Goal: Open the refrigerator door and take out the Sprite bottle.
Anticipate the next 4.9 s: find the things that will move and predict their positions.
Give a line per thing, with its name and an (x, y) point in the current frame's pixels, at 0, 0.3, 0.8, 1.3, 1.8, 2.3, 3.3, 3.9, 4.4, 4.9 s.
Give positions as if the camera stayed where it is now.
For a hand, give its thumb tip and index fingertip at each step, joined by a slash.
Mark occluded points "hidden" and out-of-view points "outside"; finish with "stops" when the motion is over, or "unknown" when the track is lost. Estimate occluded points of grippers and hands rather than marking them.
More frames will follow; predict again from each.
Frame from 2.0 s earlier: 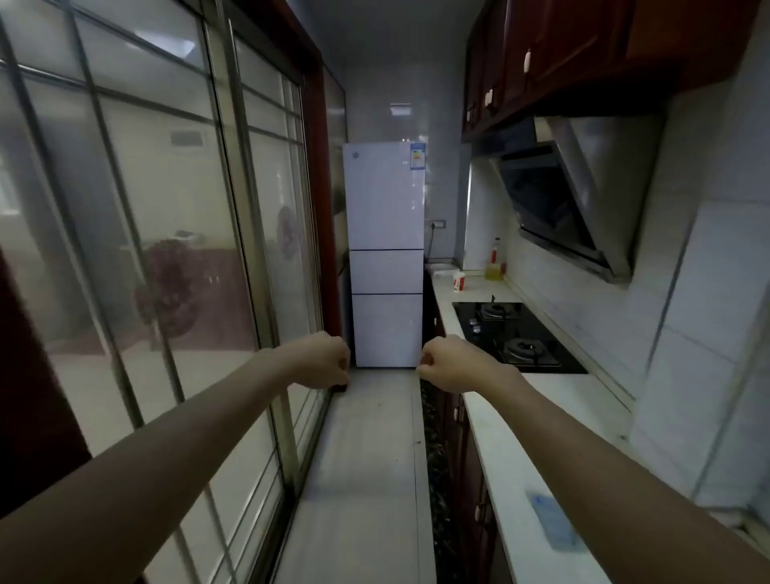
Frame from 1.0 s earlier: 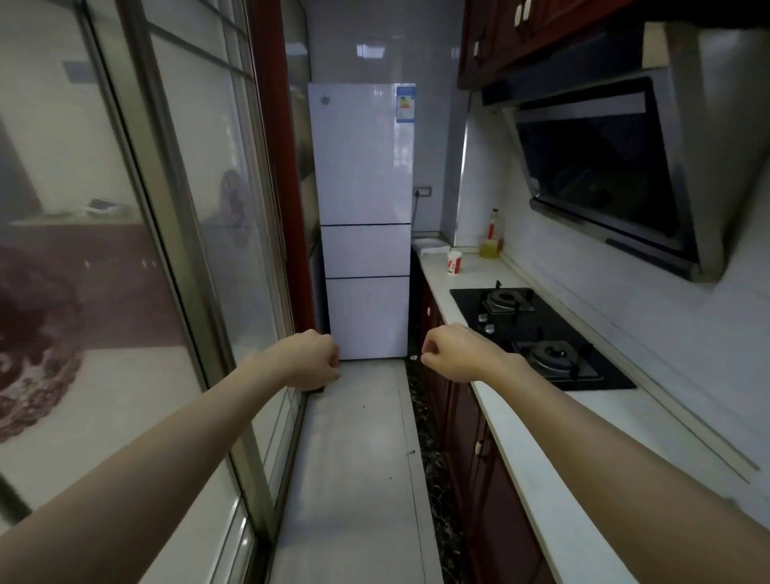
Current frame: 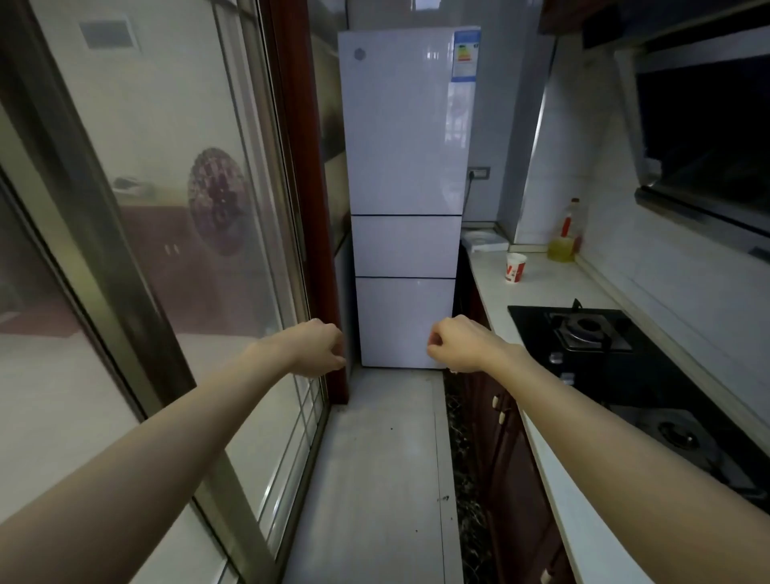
white upper refrigerator door: (408, 125) (408, 125) (408, 125) (408, 125) (408, 125) (408, 125) (385, 123) (385, 129) (381, 127) (391, 133)
left hand: (344, 358)/(332, 359) (349, 300)/(338, 303) (374, 271)/(363, 277) (393, 240)/(383, 245) (377, 227)/(371, 232) (362, 210)/(360, 215) (355, 186)/(347, 188) (359, 188)/(353, 191) (351, 188)/(351, 190) (360, 203)/(358, 207)
right hand: (434, 347)/(443, 353) (415, 290)/(423, 298) (427, 267)/(431, 274) (438, 239)/(442, 246) (412, 225)/(415, 230) (384, 205)/(388, 209) (345, 165)/(349, 167) (347, 177)/(348, 172) (341, 176)/(345, 177) (364, 196)/(369, 195)

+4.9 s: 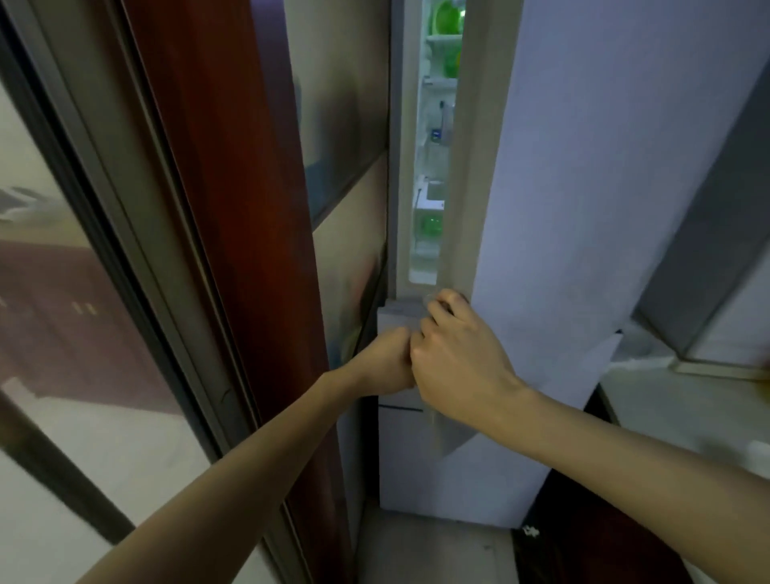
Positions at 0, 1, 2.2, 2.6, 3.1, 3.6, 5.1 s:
white upper refrigerator door: (577, 181) outside outside stops
green Sprite bottle: (452, 63) (452, 63) (452, 63) (452, 63) (452, 63) (468, 67) (468, 72)
yellow bottle cap: hidden (467, 57) (467, 57) (467, 57) (467, 57) (469, 62) (466, 4)
left hand: (411, 362)/(405, 375) (525, 390)/(552, 381) (484, 212)/(487, 213) (495, 171)/(495, 176) (482, 90)/(483, 93) (466, 70)/(474, 54) (491, 14)/(480, 14)
right hand: (429, 359)/(447, 364) (568, 437)/(571, 387) (538, 200)/(544, 215) (543, 175)/(545, 189) (511, 121)/(515, 134) (496, 90)/(498, 95) (495, 118)/(498, 114)

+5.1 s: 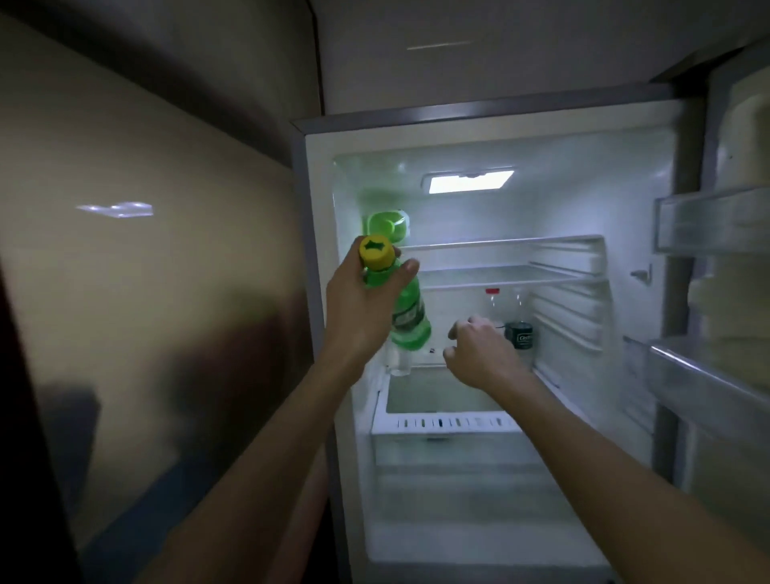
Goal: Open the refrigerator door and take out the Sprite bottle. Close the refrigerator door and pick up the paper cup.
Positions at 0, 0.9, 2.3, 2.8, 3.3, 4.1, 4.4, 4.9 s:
white upper refrigerator door: (728, 325) (728, 325) hidden hidden hidden (470, 432) (474, 402) (470, 427)
green Sprite bottle: (401, 303) outside hidden hidden hidden outside outside outside
yellow bottle cap: (377, 250) outside hidden hidden outside outside outside outside
left hand: (411, 258)/(398, 256) outside unknown
right hand: (448, 341)/(452, 331) outside unknown

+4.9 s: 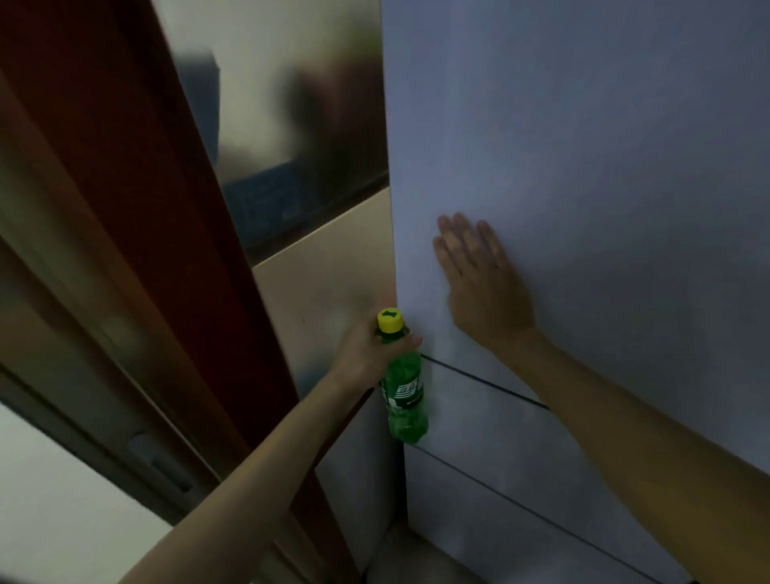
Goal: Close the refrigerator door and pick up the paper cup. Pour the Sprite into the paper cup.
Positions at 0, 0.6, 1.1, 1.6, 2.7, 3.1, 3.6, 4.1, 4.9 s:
white upper refrigerator door: (577, 181) (597, 222) (597, 222) (597, 222) (597, 222) (597, 222) (597, 222) hidden hidden
green Sprite bottle: (403, 384) (397, 442) outside outside outside outside outside hidden hidden
yellow bottle cap: (390, 319) (390, 373) (573, 509) outside outside outside hidden hidden hidden
left hand: (416, 338)/(409, 337) (417, 397)/(409, 393) (601, 565)/(591, 548) outside outside outside unknown
right hand: (460, 277)/(446, 230) (495, 366)/(487, 325) outside outside outside outside unknown

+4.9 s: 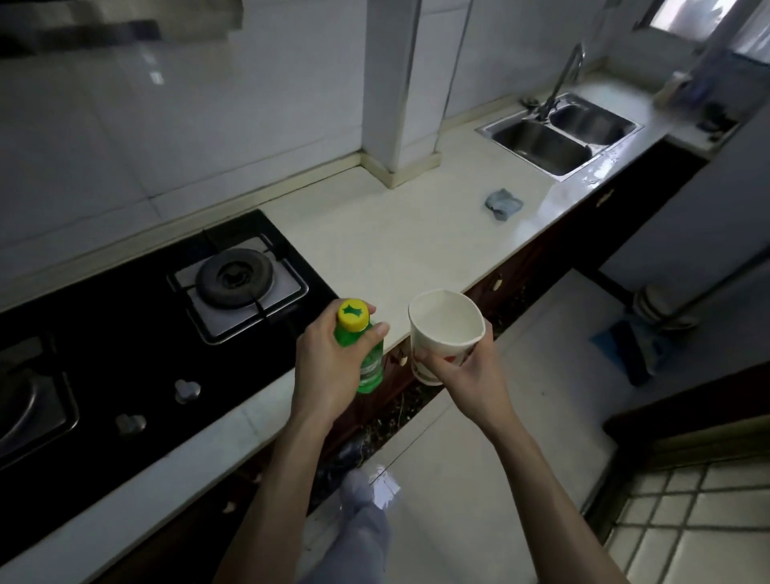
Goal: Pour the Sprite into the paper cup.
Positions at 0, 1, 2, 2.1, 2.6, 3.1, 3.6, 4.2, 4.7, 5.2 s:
green Sprite bottle: (366, 358) (425, 185) (442, 178) (439, 177) (455, 176) (454, 145) (476, 160) (501, 156) (490, 151) (493, 161)
yellow bottle cap: (353, 314) (408, 170) (422, 163) (420, 161) (439, 144) (488, 64) hidden hidden hidden (521, 82)
white and red paper cup: (443, 334) (451, 198) (454, 204) stops
left hand: (386, 324)/(376, 314) (428, 169)/(419, 166) (440, 161)/(429, 157) (439, 160)/(426, 155) (450, 147)/(420, 142) (472, 165)/(447, 140) (481, 185)/(462, 154) (516, 180)/(505, 151) (504, 172)/(486, 150) (509, 187)/(505, 166)
right hand: (415, 352)/(455, 308) (449, 205)/(451, 194) (489, 196)/(492, 182) (490, 168)/(488, 152) (436, 150)/(425, 141) (476, 61)/(476, 74) (506, 98)/(527, 108) (522, 70)/(539, 92) (497, 83)/(523, 96) (506, 70)/(519, 99)

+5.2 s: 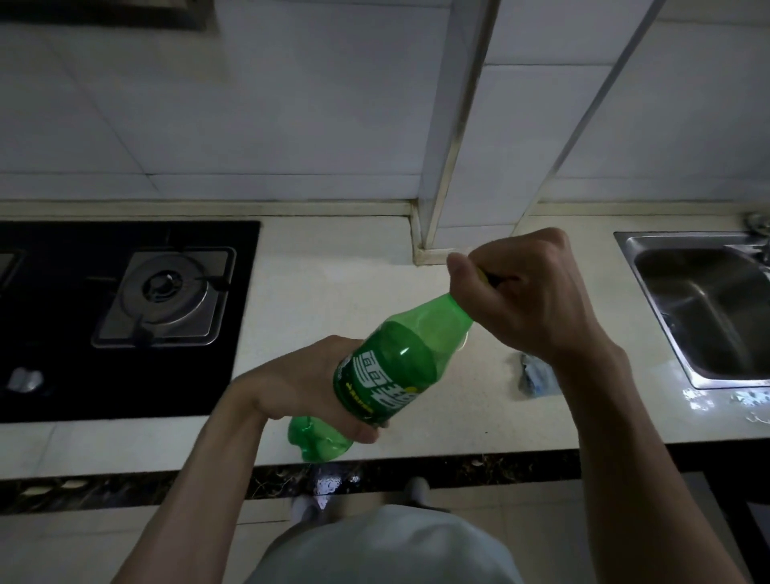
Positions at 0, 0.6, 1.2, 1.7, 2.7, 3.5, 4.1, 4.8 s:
green Sprite bottle: (383, 373) (382, 348) (374, 342) (372, 347) (371, 351) (358, 353) (366, 352) (368, 359)
yellow bottle cap: (484, 278) (467, 274) hidden hidden hidden (454, 257) (467, 266) (499, 300)
left hand: (369, 438)/(391, 398) (384, 402)/(386, 347) (377, 398)/(383, 344) (372, 409)/(383, 352) (373, 414)/(377, 353) (359, 420)/(373, 366) (368, 415)/(382, 359) (376, 407)/(371, 356)
right hand: (443, 248)/(476, 303) (443, 234)/(477, 258) (429, 235)/(455, 251) (435, 227)/(442, 240) (454, 224)/(476, 251) (449, 263)/(434, 249) (461, 278)/(451, 265) (494, 309)/(490, 287)

